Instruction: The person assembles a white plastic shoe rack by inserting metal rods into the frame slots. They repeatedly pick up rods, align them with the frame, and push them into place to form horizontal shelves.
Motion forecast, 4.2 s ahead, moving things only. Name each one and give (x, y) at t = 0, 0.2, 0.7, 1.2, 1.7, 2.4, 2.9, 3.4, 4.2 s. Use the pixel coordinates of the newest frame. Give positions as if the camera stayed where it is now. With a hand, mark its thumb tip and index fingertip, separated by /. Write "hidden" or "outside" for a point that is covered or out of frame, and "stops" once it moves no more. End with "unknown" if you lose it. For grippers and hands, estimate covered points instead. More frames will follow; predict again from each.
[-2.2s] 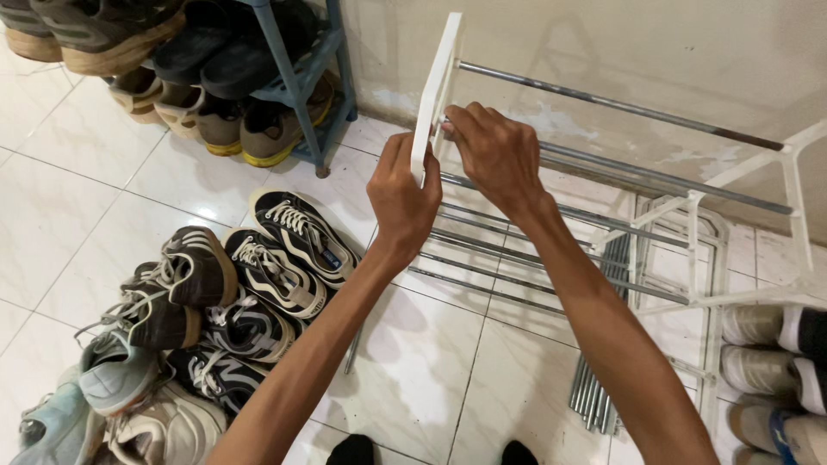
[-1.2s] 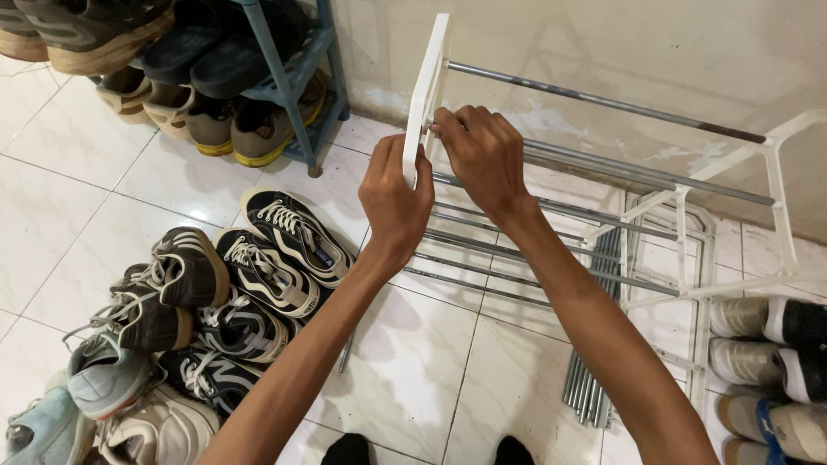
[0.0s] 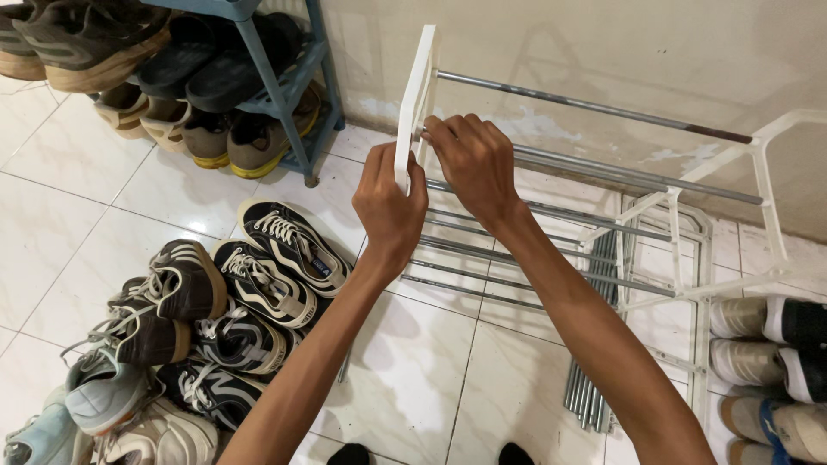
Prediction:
metal rod: (591, 167) (591, 170) (590, 174) (595, 174) (579, 170) (548, 171) stops
left hand: (413, 160)/(408, 147) (413, 160)/(407, 148) (410, 158)/(408, 139) (451, 179)/(458, 168) (576, 183)/(593, 158) (688, 212)/(717, 201) (725, 213)/(709, 208) (718, 222)/(741, 213) (728, 217)/(732, 207)
right hand: (425, 135)/(431, 127) (424, 138)/(432, 130) (421, 134)/(427, 131) (448, 149)/(459, 131) (611, 187)/(628, 166) (703, 259)/(750, 227) (714, 257)/(754, 226) (703, 269)/(744, 236) (709, 269)/(749, 230)

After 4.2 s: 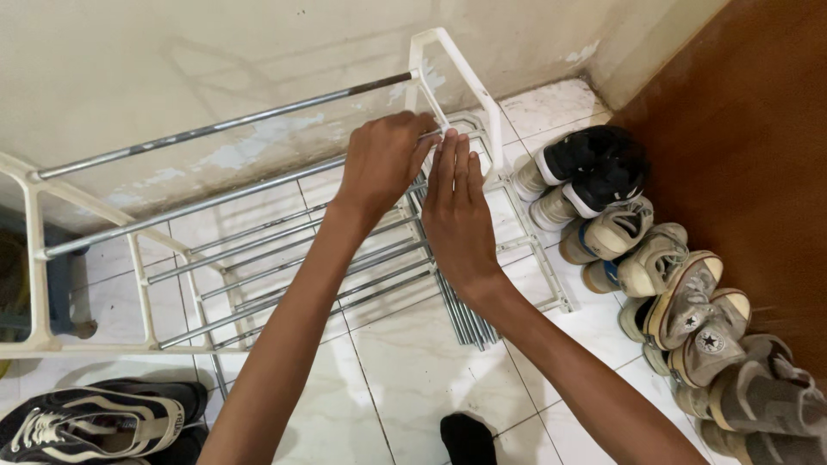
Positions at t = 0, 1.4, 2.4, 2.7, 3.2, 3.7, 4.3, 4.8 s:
left hand: (432, 140)/(429, 129) (423, 142)/(439, 125) (433, 143)/(445, 125) (441, 133)/(443, 124) (443, 131)/(442, 122) (442, 133)/(434, 131) (442, 135)/(438, 121) (442, 138)/(448, 123)
right hand: (448, 193)/(448, 144) (444, 196)/(454, 173) (447, 186)/(456, 160) (449, 186)/(459, 157) (453, 182)/(458, 144) (454, 186)/(459, 154) (456, 183)/(461, 152) (454, 185)/(461, 164)

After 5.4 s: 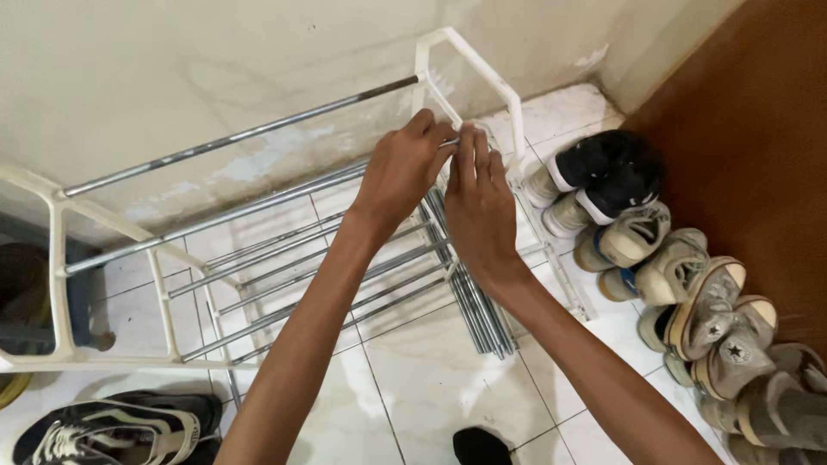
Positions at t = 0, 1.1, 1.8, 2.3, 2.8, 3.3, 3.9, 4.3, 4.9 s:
metal rod: (262, 204) (287, 193) (299, 198) (314, 182) (331, 196) (311, 188) (315, 194) (310, 201) (309, 189)
white plastic shoe rack: (282, 232) (281, 256) (281, 256) (315, 247) (318, 247) (317, 245) (312, 246) stops
left hand: (453, 148)/(450, 132) (281, 195)/(285, 175) (129, 316)/(77, 268) (125, 306)/(72, 261) (120, 305)/(72, 267) (120, 308)/(73, 267) (121, 310)/(69, 270) (117, 307)/(69, 265) (119, 313)/(61, 267)
right hand: (460, 180)/(466, 143) (308, 203)/(300, 171) (139, 259)/(103, 247) (102, 265)/(109, 257) (93, 275)/(82, 252) (90, 271)/(82, 260) (82, 275)/(81, 261) (107, 269)/(104, 257) (99, 270)/(79, 261)

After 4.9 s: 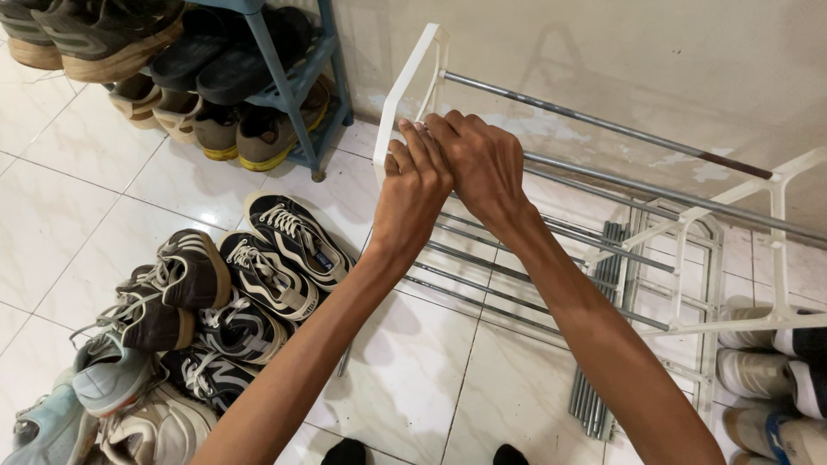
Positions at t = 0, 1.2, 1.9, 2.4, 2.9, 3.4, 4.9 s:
metal rod: (623, 182) (613, 189) (610, 188) (671, 217) (681, 237) (692, 194) (655, 158)
metal rod: (532, 283) (532, 283) (532, 283) (532, 283) (532, 283) (532, 283) (564, 163)
white plastic shoe rack: (585, 223) (586, 227) (589, 226) (549, 171) stops
left hand: (407, 174)/(417, 123) (412, 170)/(419, 123) (407, 173)/(416, 129) (438, 239)/(445, 171) (459, 251)/(465, 223) (474, 213)/(480, 196) (488, 168)/(498, 149)
right hand: (435, 140)/(433, 126) (435, 138)/(436, 130) (443, 148)/(454, 147) (439, 263)/(468, 215) (472, 275)/(489, 201) (498, 224)/(515, 198) (515, 185)/(506, 163)

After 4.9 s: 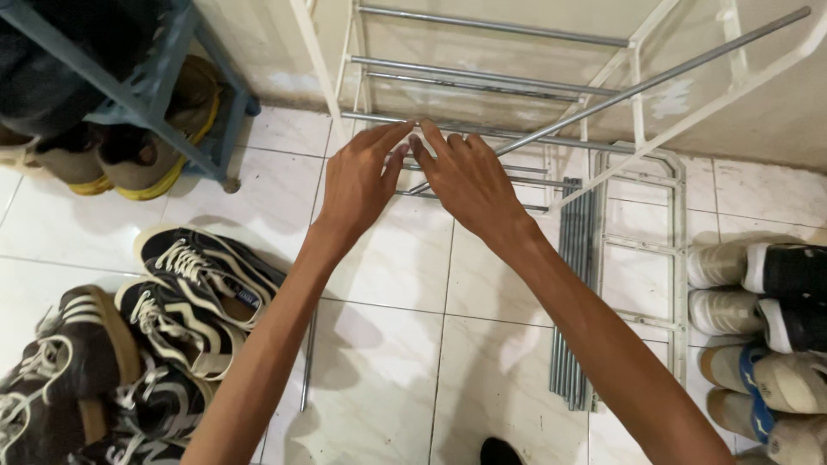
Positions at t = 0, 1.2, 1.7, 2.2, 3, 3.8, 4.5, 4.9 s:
metal rod: (594, 107) (297, 288) (283, 294) (297, 285) (302, 293) (308, 283) (321, 274) (321, 274)
metal rod: (311, 323) (311, 323) (311, 323) (311, 323) (228, 347) (278, 301) (313, 275) (313, 275)
left hand: (401, 151)/(409, 125) (245, 385)/(247, 376) (288, 382)/(282, 381) (309, 363)/(306, 356) (321, 352)/(310, 338) (326, 330)/(313, 309) (354, 306)/(332, 279) (374, 269)/(368, 239)
right hand: (439, 163)/(424, 139) (326, 269)/(326, 273) (313, 303)/(314, 305) (326, 299)/(323, 297) (327, 298)/(317, 298) (333, 290)/(324, 280) (352, 248)/(350, 238) (425, 185)/(423, 162)

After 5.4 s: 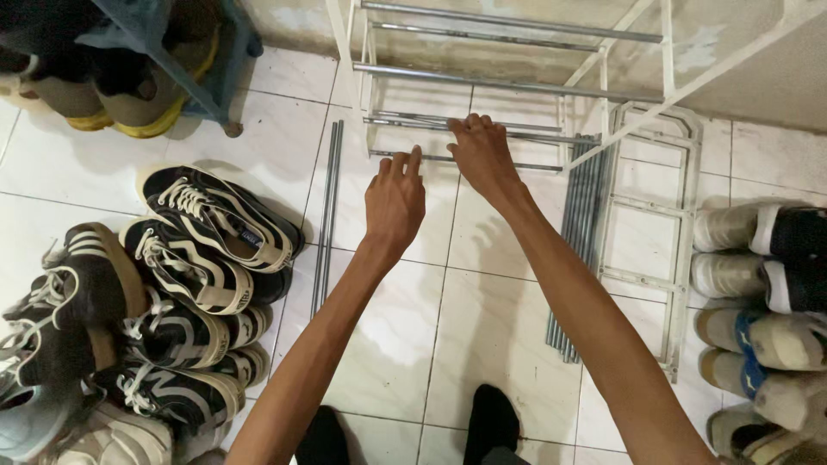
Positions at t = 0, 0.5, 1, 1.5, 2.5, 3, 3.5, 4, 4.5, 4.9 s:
metal rod: (507, 83) (513, 105) (512, 120) (503, 165) (503, 169) (503, 170) (503, 170) (500, 172) (507, 163) (496, 163)
white plastic shoe rack: (498, 65) (498, 65) (498, 65) (498, 65) (520, 98) (518, 100) (511, 102) stops
left hand: (418, 180)/(416, 149) (427, 145)/(435, 111) (400, 138)/(414, 111) (406, 166)/(413, 146) (338, 153)/(328, 129) (337, 153)/(330, 130) (339, 153)/(328, 133) (339, 154)/(329, 132) (430, 172)/(438, 151) (472, 174)/(494, 154)
right hand: (451, 148)/(452, 126) (452, 164)/(461, 167) (458, 127)/(465, 118) (433, 166)/(448, 153) (353, 154)/(352, 142) (349, 153)/(359, 143) (353, 148)/(352, 145) (345, 154)/(352, 147) (448, 165)/(453, 146) (516, 172)/(518, 162)

